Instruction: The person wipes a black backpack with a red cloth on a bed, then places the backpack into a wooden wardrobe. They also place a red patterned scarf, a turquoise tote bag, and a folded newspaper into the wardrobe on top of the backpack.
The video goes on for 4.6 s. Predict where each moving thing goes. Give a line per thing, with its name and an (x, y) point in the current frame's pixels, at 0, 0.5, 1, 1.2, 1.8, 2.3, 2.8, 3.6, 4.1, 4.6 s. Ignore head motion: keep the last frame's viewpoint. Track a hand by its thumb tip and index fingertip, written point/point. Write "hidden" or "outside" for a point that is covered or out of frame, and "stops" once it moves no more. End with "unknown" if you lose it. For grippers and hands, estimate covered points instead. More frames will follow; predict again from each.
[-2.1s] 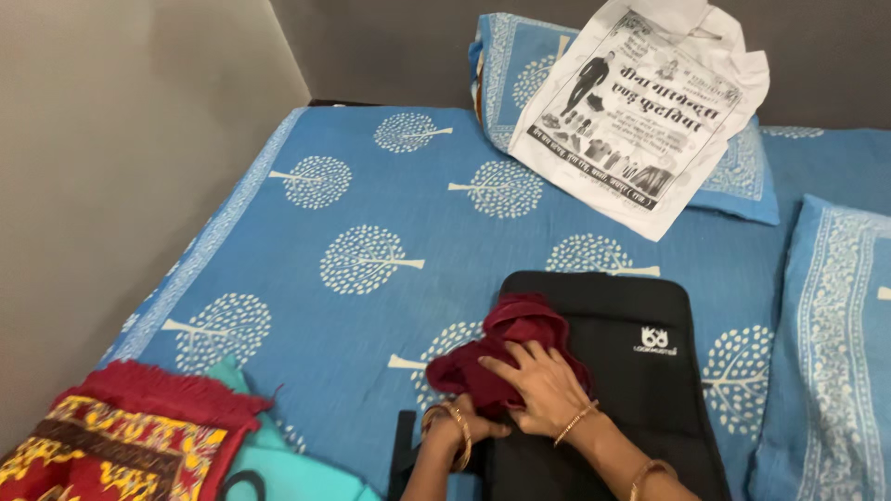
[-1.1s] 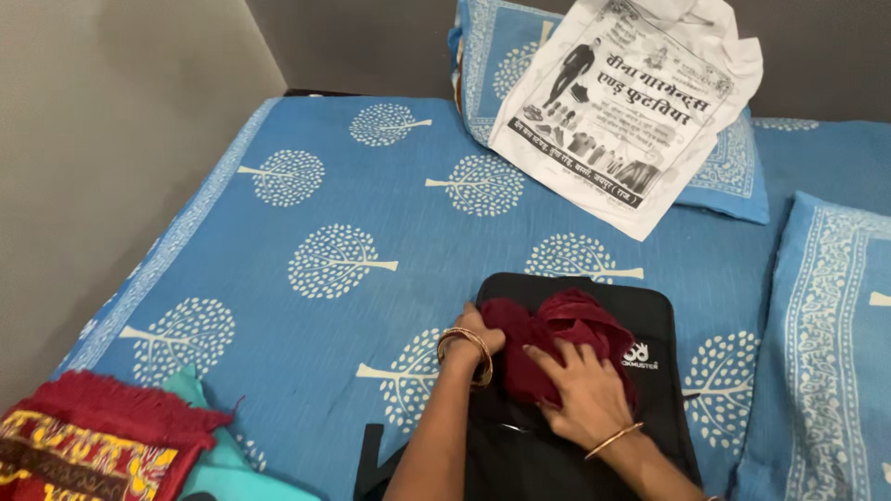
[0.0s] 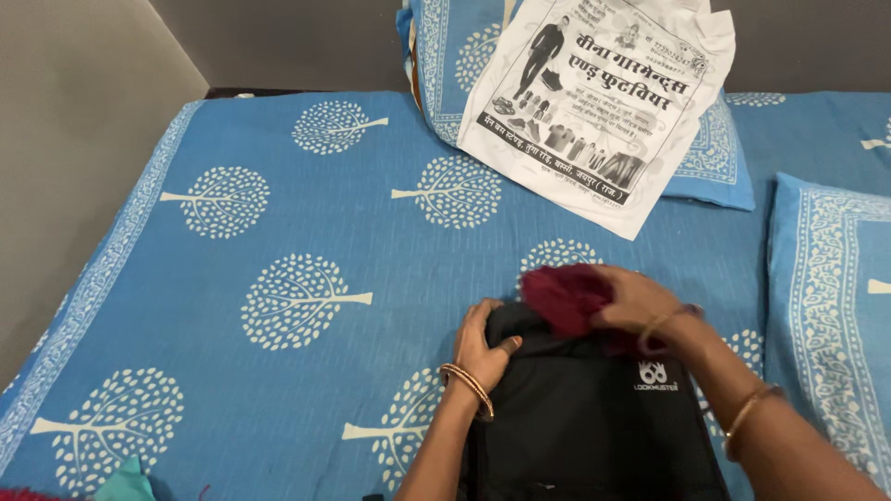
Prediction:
black backpack: (592, 424) (598, 453) outside outside outside outside outside outside outside outside
dark red cloth: (578, 302) (669, 355) (775, 379) (714, 408) outside outside outside outside outside outside
left hand: (518, 340)/(500, 308) (503, 336)/(472, 308) outside/(597, 405) outside/(605, 412) outside/(618, 407) outside/(633, 465) outside outside outside outside
right hand: (592, 319)/(579, 269) (649, 401)/(686, 341) (848, 390)/(801, 384) (717, 380)/(754, 302) outside/(731, 494) outside outside outside outside outside

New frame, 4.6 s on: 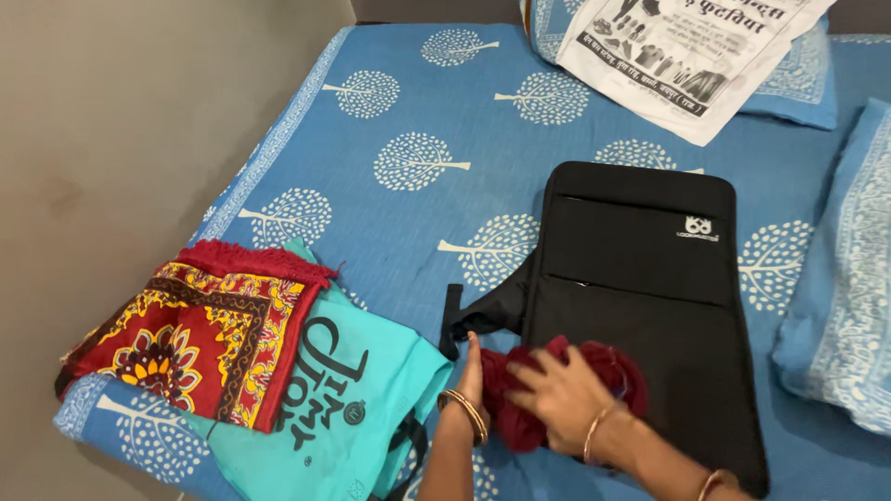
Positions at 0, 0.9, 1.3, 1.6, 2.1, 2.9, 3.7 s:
black backpack: (640, 313) (644, 277) (764, 245) (759, 287) (759, 291) (797, 284) (706, 298)
dark red cloth: (554, 390) (746, 286) (691, 260) (816, 154) (754, 198) (875, 113) outside
left hand: (465, 332)/(526, 354) (604, 350)/(545, 311) (667, 347)/(619, 292) (681, 367)/(630, 299) (668, 370)/(628, 314) (689, 389)/(644, 325) (784, 183)/(783, 154)
right hand: (548, 424)/(510, 394) (736, 273)/(763, 231) (702, 293)/(642, 238) (788, 174)/(765, 115) (742, 228)/(703, 193) (804, 140)/(776, 101) outside/(868, 89)

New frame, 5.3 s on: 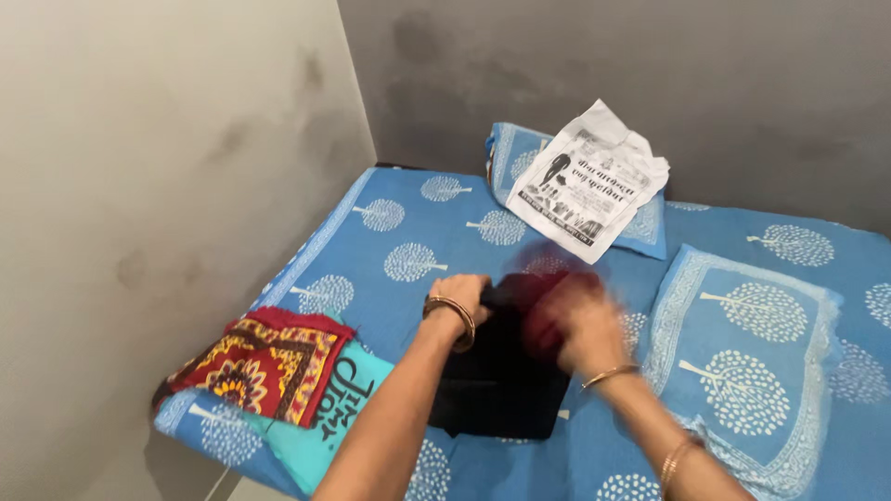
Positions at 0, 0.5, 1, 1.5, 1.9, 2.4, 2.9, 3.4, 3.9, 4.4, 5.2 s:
black backpack: (501, 365) (518, 358) (520, 368) (504, 374) (469, 382) (477, 375) (520, 373) (527, 373) (503, 366) (489, 352) (470, 349)
dark red cloth: (550, 299) (705, 172) (623, 214) (666, 318) (509, 319) (591, 322) (625, 320) (639, 381) (586, 291) (529, 409) (543, 408)
left hand: (482, 315)/(484, 291) (474, 312)/(477, 287) (480, 324)/(478, 299) (449, 325)/(439, 319) (409, 321)/(401, 322) (413, 327)/(408, 322) (483, 312)/(455, 335) (526, 325)/(506, 337) (475, 317)/(454, 300) (461, 302)/(444, 291) (452, 301)/(434, 293)
right hand: (597, 327)/(587, 289) (655, 254)/(659, 214) (654, 275)/(619, 223) (657, 332)/(627, 309) (495, 345)/(474, 317) (581, 324)/(578, 295) (618, 305)/(582, 289) (639, 371)/(591, 357) (584, 306)/(594, 243) (521, 375)/(527, 346) (533, 402)/(534, 374)

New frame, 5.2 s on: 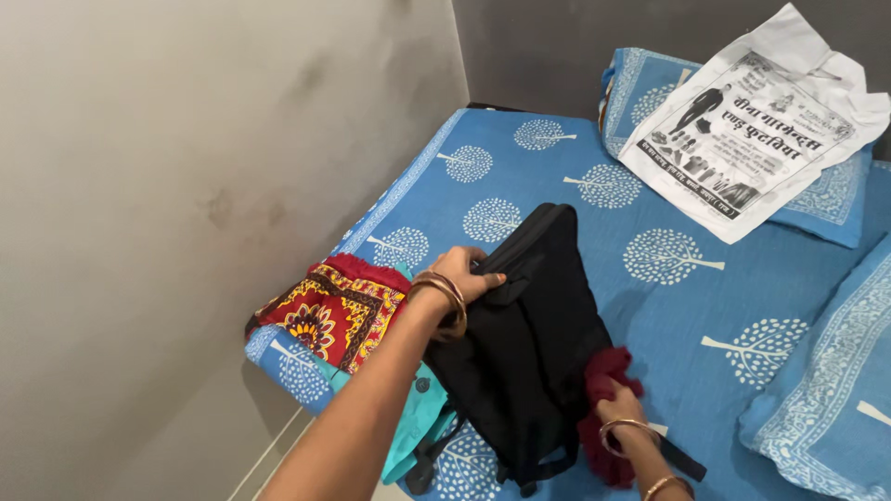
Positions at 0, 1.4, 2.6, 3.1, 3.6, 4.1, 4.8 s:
black backpack: (518, 341) (524, 335) (534, 372) (519, 373) (494, 423) (519, 410) (513, 405)
dark red cloth: (610, 411) (466, 304) (605, 419) (581, 340) (542, 377) (591, 271) (591, 312)
left hand: (501, 281)/(483, 265) (439, 300)/(428, 291) (469, 362)/(465, 336) (465, 360)/(474, 310) (504, 334)/(499, 281) (547, 327)/(545, 281) (525, 331)/(538, 282)
right hand: (598, 401)/(606, 368) (468, 372)/(472, 302) (608, 391)/(614, 369) (567, 338)/(562, 294) (561, 418)/(534, 369) (603, 321)/(611, 256) (603, 329)/(594, 280)

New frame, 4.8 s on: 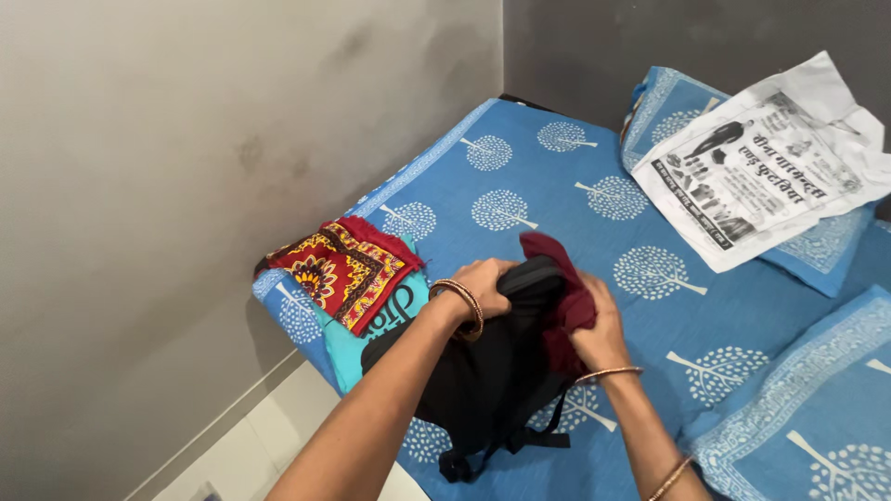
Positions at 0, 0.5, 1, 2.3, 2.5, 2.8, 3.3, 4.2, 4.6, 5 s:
black backpack: (480, 365) (480, 362) (525, 347) (515, 362) (510, 364) (516, 369) (518, 377) (576, 366) (584, 346) (596, 330)
dark red cloth: (564, 299) (577, 336) (627, 307) (650, 381) (630, 372) (536, 325) (604, 337) (659, 283) (668, 265) (556, 320)
left hand: (501, 303)/(522, 264) (539, 294)/(532, 267) (570, 291)/(584, 256) (425, 315)/(447, 299) (443, 312)/(462, 296) (496, 309)/(510, 290) (555, 312)/(580, 224) (551, 342)/(548, 320) (537, 355)/(541, 320) (533, 322)/(525, 303)
right hand: (572, 316)/(572, 272) (581, 328)/(575, 284) (630, 322)/(611, 264) (643, 375)/(646, 338) (625, 359)/(621, 323) (547, 343)/(529, 283) (614, 345)/(597, 282) (636, 324)/(612, 260) (666, 309)/(667, 231) (570, 350)/(537, 284)

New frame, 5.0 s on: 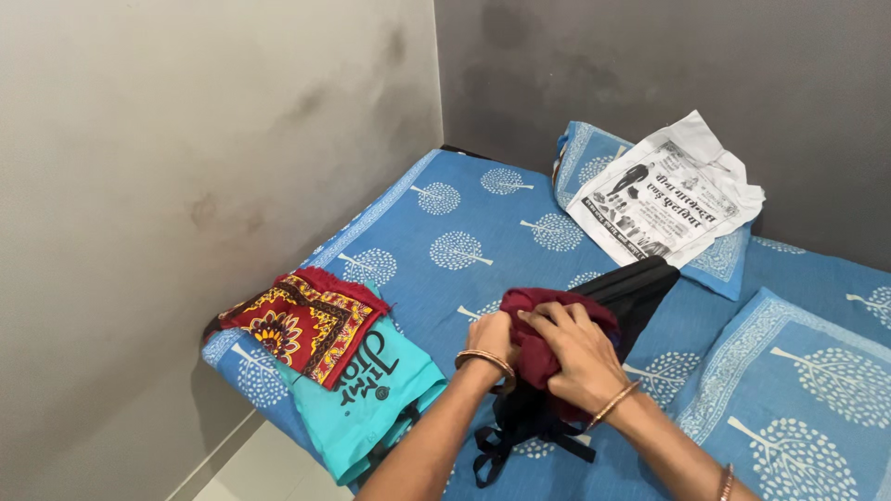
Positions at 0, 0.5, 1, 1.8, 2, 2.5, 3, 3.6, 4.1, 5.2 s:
black backpack: (578, 348) (572, 365) (572, 367) (540, 407) (541, 412) (538, 401) (534, 356) (528, 348) (516, 324) (521, 332)
dark red cloth: (550, 341) (640, 291) (632, 274) (608, 392) (624, 417) (618, 359) (597, 344) (600, 373) (558, 327) (514, 335)
left hand: (522, 348)/(511, 332) (562, 351)/(545, 330) (574, 285)/(558, 275) (548, 359)/(567, 311) (570, 378)/(581, 330) (597, 351)/(574, 325) (561, 299)/(554, 271) (553, 280)/(546, 248) (495, 296)/(484, 259) (481, 321)/(477, 300)
right hand: (566, 366)/(529, 311) (646, 330)/(621, 278) (655, 299)/(642, 243) (604, 391)/(622, 338) (625, 408)/(648, 358) (627, 365)/(641, 319) (596, 340)/(605, 303) (596, 360)/(600, 333) (543, 349)/(545, 314) (507, 350)/(513, 304)

